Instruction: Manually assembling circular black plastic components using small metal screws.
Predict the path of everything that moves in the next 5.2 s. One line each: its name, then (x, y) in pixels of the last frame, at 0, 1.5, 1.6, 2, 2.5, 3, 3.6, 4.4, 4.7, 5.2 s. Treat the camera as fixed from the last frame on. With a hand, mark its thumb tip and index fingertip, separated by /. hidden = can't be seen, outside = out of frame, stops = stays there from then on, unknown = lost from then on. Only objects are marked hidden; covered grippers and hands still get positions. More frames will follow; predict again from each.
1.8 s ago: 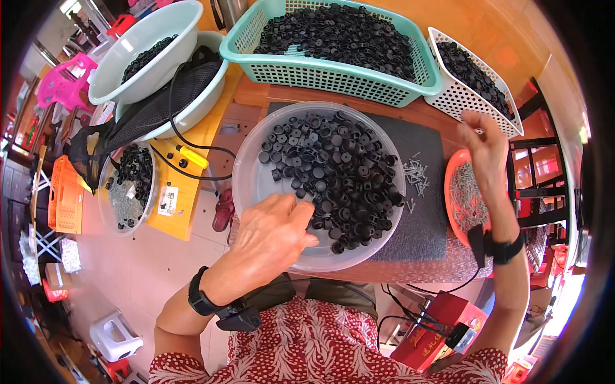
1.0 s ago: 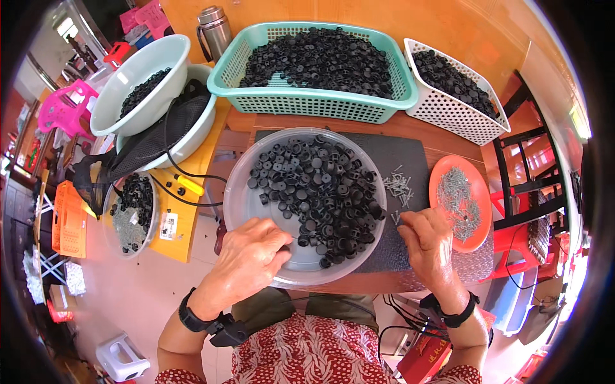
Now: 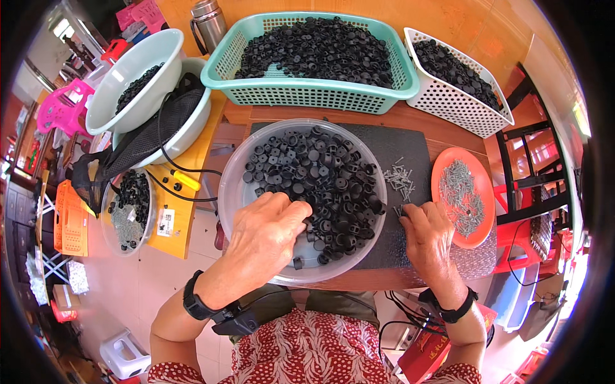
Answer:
small black plastic cap: hidden (287, 232) (287, 232) (286, 228) (299, 229) (303, 228) (311, 236) (316, 239) (315, 240) (298, 234)
left hand: (296, 224)/(303, 211) (280, 241)/(290, 223) (280, 240)/(292, 223) (278, 233)/(285, 222) (292, 234)/(298, 220) (295, 230)/(302, 221) (304, 238)/(306, 225) (309, 245)/(316, 223) (309, 247)/(318, 229) (300, 243)/(294, 228)
right hand: (409, 222)/(410, 210) (403, 218)/(404, 213) (403, 218)/(404, 212) (405, 219)/(401, 206) (410, 217)/(408, 211) (414, 221)/(415, 213) (331, 246)/(327, 230) (333, 238)/(327, 225) (330, 236)/(326, 224) (325, 233)/(323, 222)

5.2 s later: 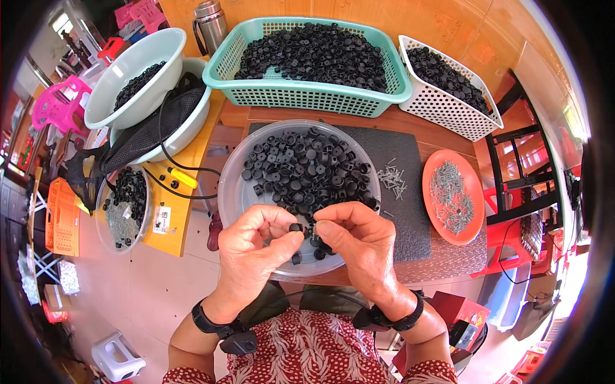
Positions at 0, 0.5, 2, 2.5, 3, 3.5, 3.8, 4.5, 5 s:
small black plastic cap: (296, 228) (299, 233) (295, 240) (287, 238) (280, 236) (287, 236) (292, 236) (305, 236) (305, 241)
small metal screw: (314, 230) (308, 229) (312, 233) (312, 234) (301, 233) (310, 237) (325, 243) (320, 241) (316, 239)
left hand: (298, 237)/(292, 222) (300, 240)/(296, 224) (299, 244)/(298, 236) (294, 239)/(299, 235) (288, 240)/(288, 240) (300, 243)/(301, 239) (311, 248)/(313, 244) (299, 227)/(313, 230) (291, 233)/(307, 229)
right hand: (323, 227)/(320, 216) (316, 229)/(313, 221) (326, 236)/(326, 227) (323, 236)/(323, 229) (382, 223)/(384, 215) (398, 224)/(399, 216) (337, 247)/(334, 231) (344, 241)/(343, 230) (322, 247)/(323, 231)

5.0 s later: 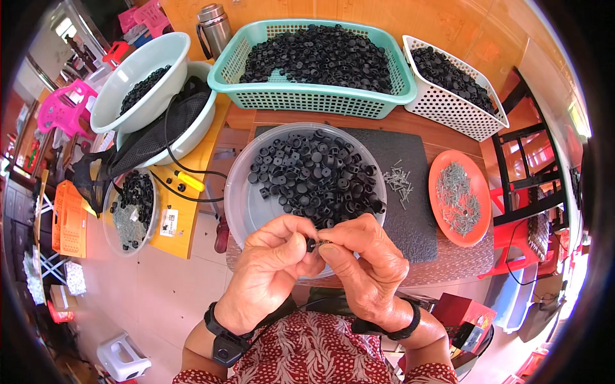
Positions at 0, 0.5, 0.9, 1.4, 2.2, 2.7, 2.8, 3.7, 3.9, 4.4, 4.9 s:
small black plastic cap: (310, 245) (311, 246) (308, 249) (310, 246) (303, 242) (302, 247) (297, 246) (263, 235) (263, 239) (275, 242) (293, 246)
small metal screw: (321, 243) (321, 245) (319, 249) hidden hidden hidden hidden (270, 235) (272, 239) (285, 241) (302, 246)
round black plastic wheel piece: hidden hidden hidden hidden hidden hidden hidden hidden hidden (299, 241) (316, 245)
left hand: (297, 236)/(312, 232) (294, 240)/(307, 234) (292, 242)/(307, 236) (301, 245)/(307, 235) (299, 247)/(301, 234) (299, 250)/(301, 237) (294, 250)/(296, 236) (258, 238)/(263, 227) (258, 243)/(263, 232) (266, 245)/(275, 231) (284, 249)/(292, 237)
right hand: (327, 250)/(328, 235) (325, 249)/(329, 236) (326, 252)/(330, 239) (325, 253)/(327, 241) (320, 256)/(317, 232) (315, 249)/(317, 243) (312, 249)/(313, 245) (315, 272)/(310, 267) (314, 269)/(310, 263) (308, 254)/(307, 231) (320, 261)/(316, 236)

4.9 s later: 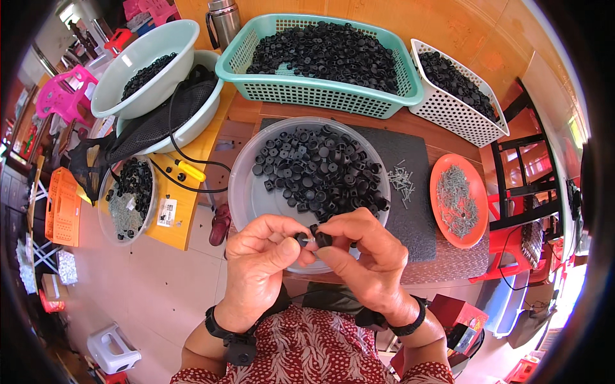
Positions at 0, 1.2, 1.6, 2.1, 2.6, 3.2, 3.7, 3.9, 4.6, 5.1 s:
small black plastic cap: (301, 239) (316, 241) (318, 241) (320, 241) (319, 245) (322, 248) stops
round black plastic wheel piece: (323, 239) (327, 238) (329, 236) (330, 237) (326, 243) (328, 246) (326, 249) stops
left hand: (292, 242)/(299, 230) (319, 249)/(311, 235) unknown
right hand: (326, 256)/(324, 230) (333, 246)/(329, 221) (333, 244)/(333, 219) (335, 246)/(335, 225) (333, 250)/(335, 230) (332, 258)/(336, 237) (330, 257)/(335, 242) stops

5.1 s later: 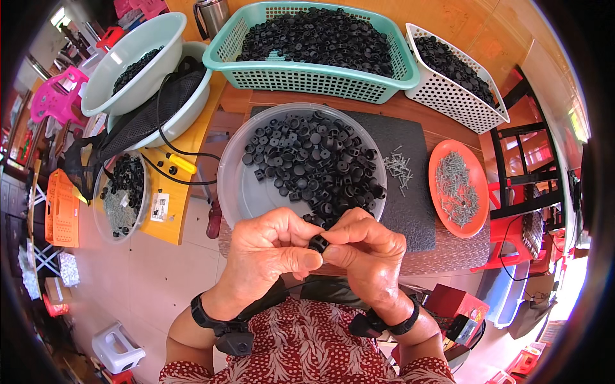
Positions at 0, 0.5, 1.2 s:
left hand: (322, 256)/(318, 237) (320, 268)/(311, 241) (325, 241)/(323, 222)

